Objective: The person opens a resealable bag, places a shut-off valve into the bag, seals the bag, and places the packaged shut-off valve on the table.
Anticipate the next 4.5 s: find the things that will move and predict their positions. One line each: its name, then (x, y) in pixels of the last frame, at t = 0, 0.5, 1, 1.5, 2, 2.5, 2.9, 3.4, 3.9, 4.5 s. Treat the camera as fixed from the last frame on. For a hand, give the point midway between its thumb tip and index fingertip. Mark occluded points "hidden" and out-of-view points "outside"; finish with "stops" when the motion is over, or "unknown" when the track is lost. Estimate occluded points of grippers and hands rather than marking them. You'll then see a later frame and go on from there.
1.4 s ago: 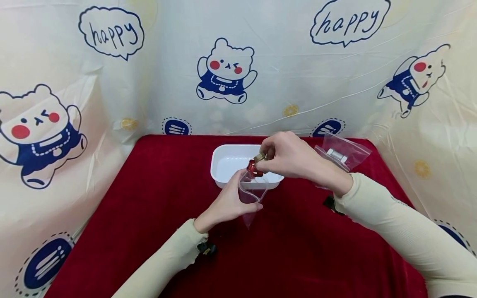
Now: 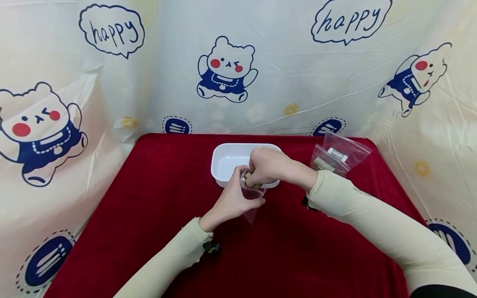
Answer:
brass shut-off valve with red handwheel: (250, 181) (247, 182) hidden hidden hidden (247, 199) (248, 199) (247, 200) (249, 201) (258, 201)
clear resealable plastic bag: (253, 197) (253, 198) (252, 204) (251, 208) (249, 206) (247, 200) (248, 200) (248, 200) (251, 199) (257, 196)
left hand: (251, 184) (251, 182) (250, 182) (248, 185) (248, 187) (237, 177) (230, 170) (236, 180) (230, 180) (231, 187)
right hand: (248, 181) (247, 182) (241, 187) (238, 190) (241, 191) (244, 191) (246, 201) (250, 198) (258, 193) (270, 186)

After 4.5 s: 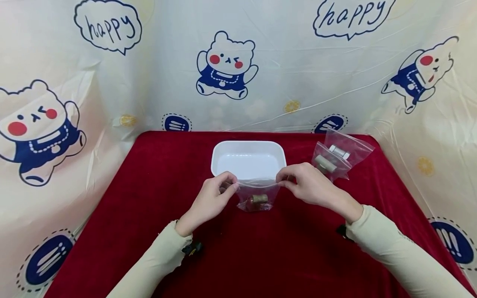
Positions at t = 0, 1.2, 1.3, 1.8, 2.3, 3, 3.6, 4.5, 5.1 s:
right hand: (271, 185) (246, 177) (238, 180) (236, 182) (241, 182) (243, 181) (248, 182) (255, 183) (259, 183)

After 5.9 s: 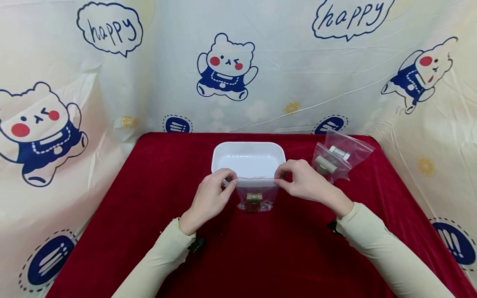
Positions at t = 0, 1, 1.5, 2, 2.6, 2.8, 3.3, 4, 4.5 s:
brass shut-off valve with red handwheel: (254, 199) (254, 199) (254, 198) (254, 199) (255, 198) (257, 197) (263, 196) (276, 189) (287, 188)
clear resealable plastic bag: (256, 195) (255, 195) (255, 194) (255, 194) (257, 194) (258, 193) (265, 192) (278, 185) (290, 184)
right hand: (268, 183) (254, 183) (249, 183) (249, 183) (249, 184) (251, 183) (259, 182) (274, 172) (286, 170)

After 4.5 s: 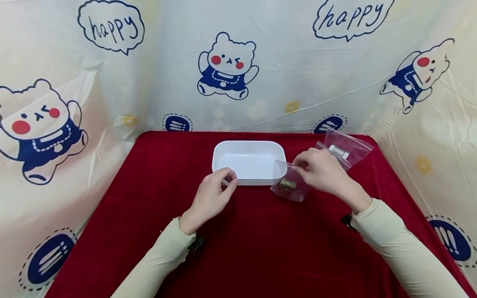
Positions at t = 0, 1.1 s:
brass shut-off valve with red handwheel: (288, 186) (306, 176)
clear resealable plastic bag: (291, 182) (310, 171)
right hand: (287, 169) (309, 159)

